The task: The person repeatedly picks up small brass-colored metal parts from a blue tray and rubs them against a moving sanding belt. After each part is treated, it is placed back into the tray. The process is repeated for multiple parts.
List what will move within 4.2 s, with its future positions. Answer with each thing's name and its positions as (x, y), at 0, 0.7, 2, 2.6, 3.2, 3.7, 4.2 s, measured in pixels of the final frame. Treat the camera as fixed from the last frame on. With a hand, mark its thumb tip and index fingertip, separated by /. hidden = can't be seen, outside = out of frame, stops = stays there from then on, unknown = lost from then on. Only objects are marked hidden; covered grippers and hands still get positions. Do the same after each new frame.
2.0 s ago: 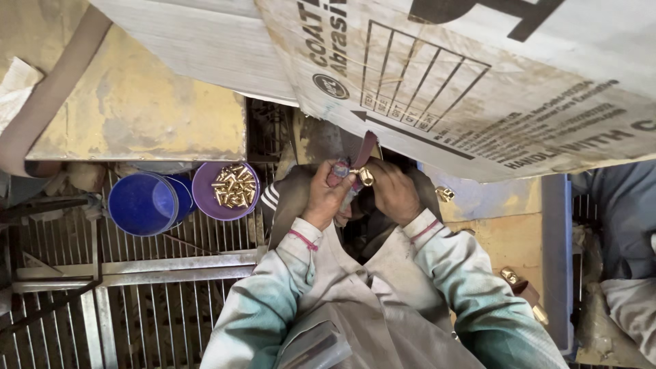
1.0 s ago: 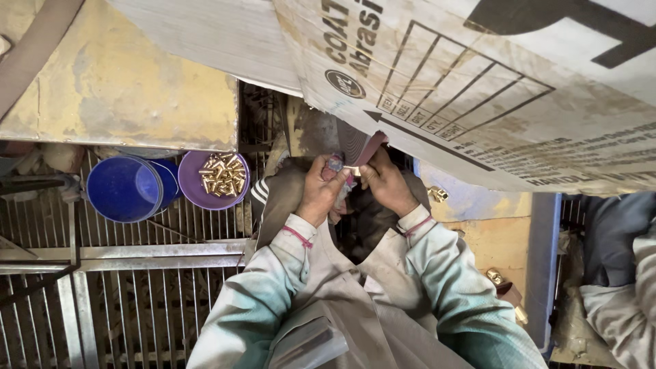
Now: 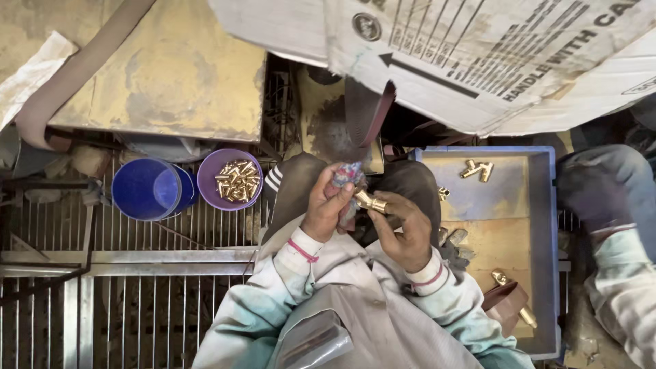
brass tee fitting: (371, 202) (261, 193) hidden hidden hidden hidden hidden
brass tee fitting: (485, 171) (485, 171) hidden (476, 207) (416, 214) (373, 218) (374, 195)
blue and pink rag: (346, 178) hidden (361, 207) (363, 212) (351, 215) (345, 216) (351, 195)
left hand: (349, 184)/(351, 167) (384, 224)/(383, 209) (369, 216)/(365, 207) (372, 220)/(368, 212) (357, 221)/(356, 209) (359, 225)/(356, 209) (362, 198)/(356, 185)
right hand: (374, 213)/(387, 207) (328, 216)/(330, 182) (491, 170)/(505, 166) (466, 205)/(476, 204) (426, 213)/(415, 196) (370, 227)/(376, 201) (378, 200)/(380, 186)

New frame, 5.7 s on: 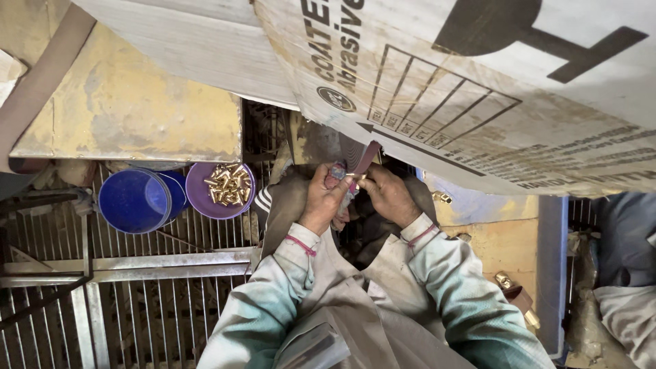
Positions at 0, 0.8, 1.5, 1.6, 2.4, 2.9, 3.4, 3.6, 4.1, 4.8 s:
brass tee fitting: (358, 177) (358, 176) (373, 208) (371, 213) (367, 195) (359, 173) (357, 172) (354, 174) (354, 169) (376, 228)
blue and pink rag: (336, 175) (335, 172) (347, 210) (345, 212) (344, 185) (335, 170) (334, 171) (333, 170) (332, 169) (348, 196)
left hand: (348, 178)/(344, 167) (346, 176)/(341, 171) (362, 220)/(354, 195) (362, 225)/(355, 201) (354, 192)/(348, 177) (349, 174)/(343, 163) (348, 174)/(342, 164) (347, 174)/(341, 165) (345, 170)/(340, 162) (350, 206)/(351, 183)
right hand: (360, 182)/(360, 169) (362, 167)/(357, 174) (375, 213)/(377, 194) (376, 218)/(377, 200) (377, 198)/(373, 181) (370, 178)/(364, 162) (362, 175)/(363, 164) (359, 173)/(358, 166) (360, 159)/(354, 162) (376, 239)/(390, 226)

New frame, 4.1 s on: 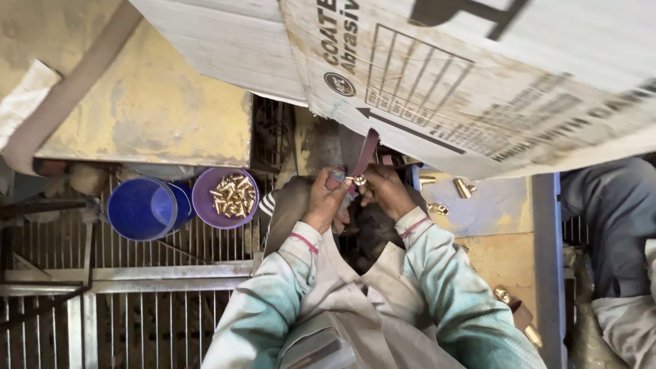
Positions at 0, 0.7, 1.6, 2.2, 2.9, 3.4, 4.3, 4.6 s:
brass tee fitting: (358, 180) (378, 235) hidden hidden hidden hidden hidden hidden
brass tee fitting: (427, 179) (427, 179) (427, 179) (427, 179) hidden hidden (393, 233) (368, 243)
blue and pink rag: (336, 179) (352, 205) (354, 219) (355, 226) (358, 228) (362, 230) (356, 235) (343, 241)
left hand: (349, 181)/(344, 173) (353, 214)/(354, 192) (372, 234)/(368, 229) (364, 236)/(360, 225) (368, 237)/(365, 226) (372, 239)/(368, 228) (362, 242)/(362, 227) (355, 250)/(350, 236)
right hand: (363, 171)/(358, 173) (378, 246)/(391, 233) (351, 248)/(348, 228) (450, 226)/(457, 220) (428, 177)/(431, 165) (424, 196)/(426, 185) (395, 242)/(393, 222) (366, 253)/(370, 228)

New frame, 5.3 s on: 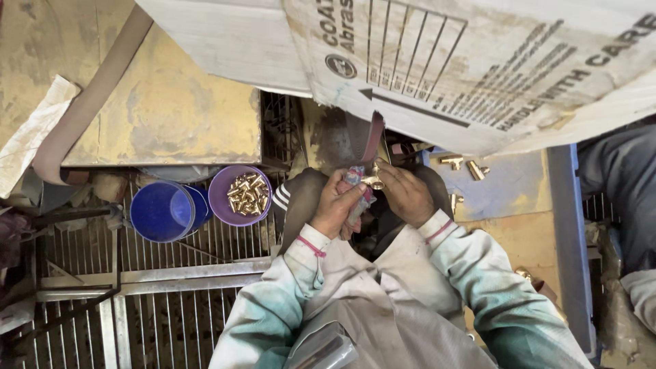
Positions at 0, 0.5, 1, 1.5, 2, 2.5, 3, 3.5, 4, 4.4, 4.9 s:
brass tee fitting: (373, 180) (367, 174) (366, 173) (364, 178) (367, 181) (379, 194) (381, 219) (375, 191) (369, 170) (367, 167) (362, 174)
blue and pink rag: (352, 180) (345, 173) (344, 175) (342, 176) (343, 176) (353, 195) (356, 211) (350, 184) (344, 169) (343, 171) (341, 174)
left hand: (361, 188)/(357, 179) (358, 177)/(353, 167) (357, 178)/(351, 168) (356, 179)/(351, 170) (355, 178)/(350, 171) (367, 207)/(356, 187) (374, 219)/(366, 197) (360, 191)/(354, 179) (358, 172)/(353, 165) stops
right hand: (384, 184)/(380, 171) (376, 177)/(371, 167) (365, 179)/(368, 168) (366, 179)/(363, 172) (371, 169)/(366, 176) (380, 206)/(376, 187) (392, 213)/(379, 217) (385, 193)/(377, 176) (379, 175)/(372, 159) (368, 173)/(368, 158) (366, 169)/(367, 156)

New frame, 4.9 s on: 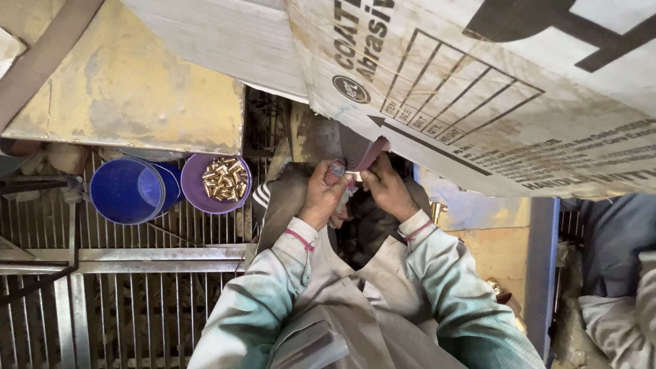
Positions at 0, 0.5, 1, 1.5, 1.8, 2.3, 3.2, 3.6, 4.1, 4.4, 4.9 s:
brass tee fitting: (356, 175) (359, 177) (368, 228) (368, 239) (316, 224) hidden hidden hidden hidden hidden hidden
brass tee fitting: (462, 183) (462, 183) (462, 183) (462, 183) (462, 183) (462, 183) (463, 202) (463, 209) (405, 229) (357, 228) (367, 219)
blue and pink rag: (334, 172) (336, 178) (338, 197) (344, 227) (351, 230) (362, 235) (355, 221) (354, 219) (356, 223) (336, 223) (343, 215)
left hand: (349, 175)/(344, 166) (351, 179)/(343, 172) (341, 207)/(339, 184) (356, 233)/(358, 220) (378, 240)/(381, 224) (367, 249)/(368, 230) (364, 231)/(362, 218) (364, 229)/(362, 216) (360, 232)/(361, 216) (344, 231)/(345, 218) (353, 227)/(344, 209)
right hand: (361, 171)/(363, 158) (362, 164)/(354, 175) (371, 239)/(386, 237) (375, 245)/(381, 225) (330, 237)/(332, 210) (412, 216)/(416, 202) (459, 177)/(464, 163) (461, 205)/(465, 204) (421, 227)/(406, 217) (363, 233)/(359, 214) (371, 222)/(372, 208)

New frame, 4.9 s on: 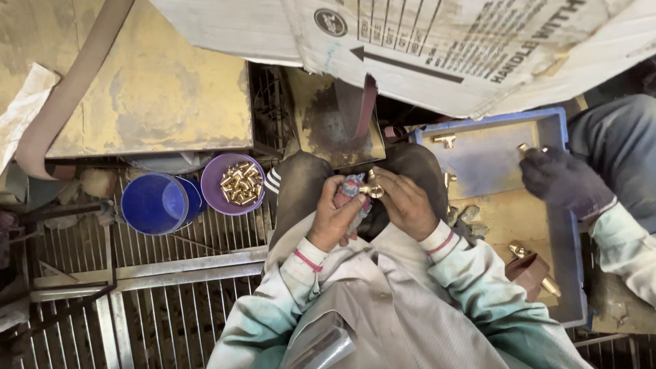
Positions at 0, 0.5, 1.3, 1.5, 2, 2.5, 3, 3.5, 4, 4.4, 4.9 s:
brass tee fitting: (373, 188) (367, 158) (364, 150) (362, 153) (362, 158) (364, 155) (382, 181) (374, 202) (368, 170) (364, 152) (361, 150)
blue and pink rag: (351, 190) (344, 160) (341, 155) (340, 155) (339, 154) (340, 154) (354, 182) (349, 194) (344, 164) (340, 153) (337, 156)
left hand: (361, 199)/(351, 184) (357, 163)/(352, 154) (354, 156)/(348, 149) (353, 157)/(347, 150) (353, 155)/(347, 149) (353, 154)/(347, 149) (371, 191)/(359, 168) (363, 200)/(357, 182) (354, 169)/(349, 158) (354, 156)/(348, 148) (351, 159)/(344, 151)
right hand: (378, 192)/(376, 176) (376, 159)/(372, 146) (367, 157)/(366, 144) (364, 158)/(363, 145) (364, 153)/(360, 151) (369, 142)/(362, 151) (385, 184)/(382, 164) (389, 194)/(373, 190) (379, 171)/(371, 154) (373, 158)/(367, 143) (363, 155)/(365, 142)

